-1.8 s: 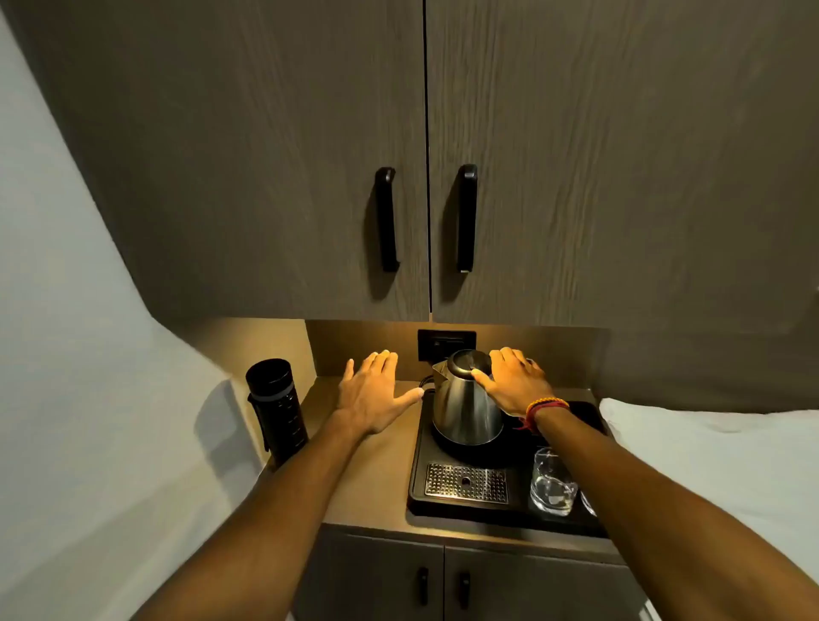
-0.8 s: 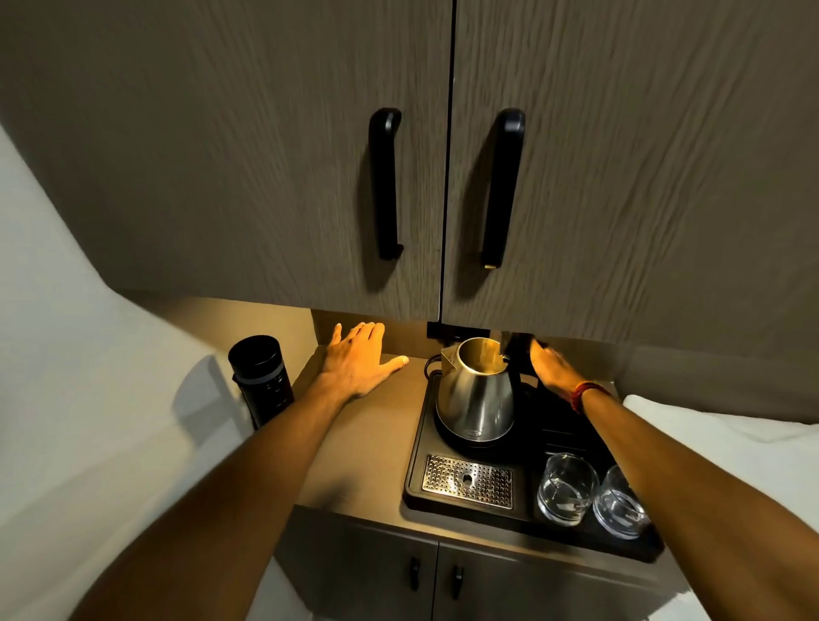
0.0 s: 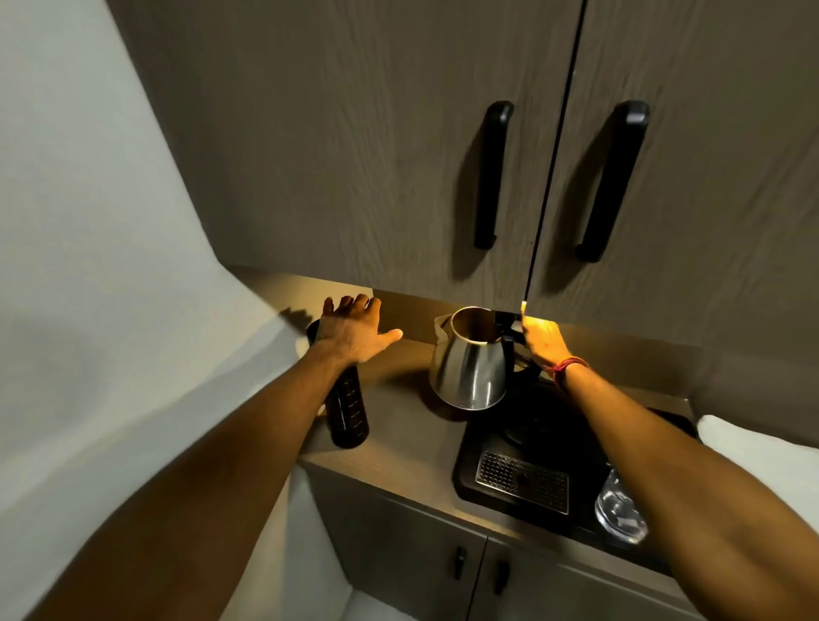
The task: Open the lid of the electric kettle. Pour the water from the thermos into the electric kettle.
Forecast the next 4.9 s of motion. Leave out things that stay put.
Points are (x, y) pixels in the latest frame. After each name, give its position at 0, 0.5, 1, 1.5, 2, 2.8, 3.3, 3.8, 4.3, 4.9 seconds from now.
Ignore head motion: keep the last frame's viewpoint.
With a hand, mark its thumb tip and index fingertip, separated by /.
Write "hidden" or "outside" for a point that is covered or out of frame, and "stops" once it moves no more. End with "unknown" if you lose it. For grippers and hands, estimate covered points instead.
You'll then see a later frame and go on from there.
stainless steel electric kettle: (471, 362) (414, 386) (414, 391) (410, 391) (406, 392) (412, 389) (417, 391) stops
tall black thermos: (342, 394) (335, 386) (331, 380) (331, 380) (335, 387) (350, 386) (343, 378) (338, 377) stops
round black thermos cap: (317, 332) (334, 329) (393, 408) (396, 450) (391, 456) stops
left hand: (398, 334)/(374, 303) (344, 346)/(338, 309) (409, 418)/(392, 388) (410, 453)/(385, 419) (357, 363)/(314, 348) (379, 383)/(353, 349) (383, 386)/(358, 344) (378, 388)/(355, 342) stops
right hand: (542, 357)/(537, 359) (449, 338)/(448, 340) (447, 354)/(444, 349) (436, 339)/(431, 356) (435, 336)/(430, 356) (439, 347)/(442, 371) (450, 363)/(446, 379) (447, 357)/(447, 370) (449, 356)/(451, 368) (459, 367)/(454, 380)

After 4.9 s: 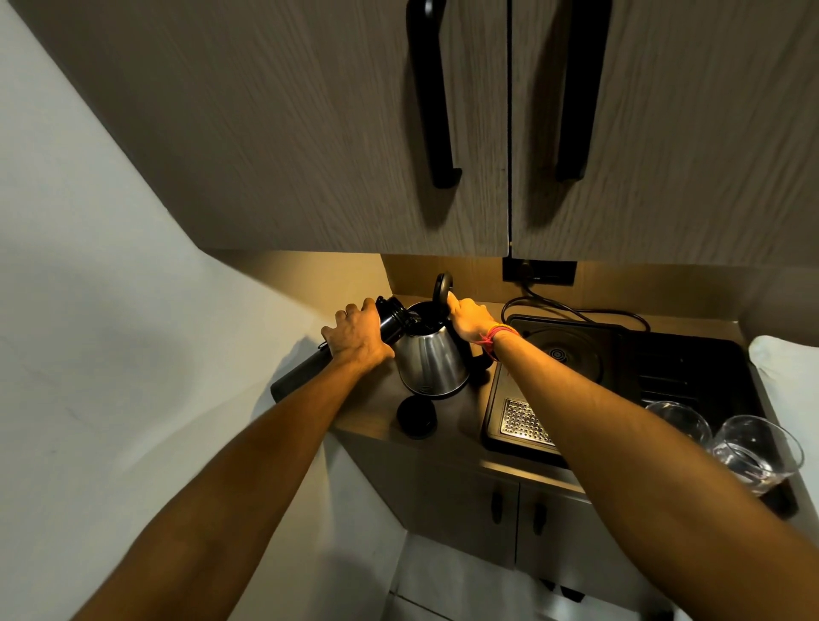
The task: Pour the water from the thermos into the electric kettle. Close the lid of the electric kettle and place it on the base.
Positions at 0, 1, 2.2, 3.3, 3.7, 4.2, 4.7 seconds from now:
stainless steel electric kettle: (433, 351) (422, 349) (421, 357) (414, 361) (414, 361) (427, 355) (439, 350)
round black thermos cap: (416, 416) (416, 416) (416, 416) (327, 303) stops
left hand: (391, 355)/(368, 313) (372, 343)/(336, 321) (415, 373)/(398, 315) (357, 346)/(324, 329) (357, 357)/(325, 343) (437, 342)/(414, 300) (447, 353)/(424, 306)
right hand: (471, 322)/(467, 336) (416, 305)/(432, 311) (415, 345)/(417, 317) (318, 327)/(313, 284) (317, 331)/(307, 288) (441, 328)/(453, 308) (481, 323)/(478, 315)

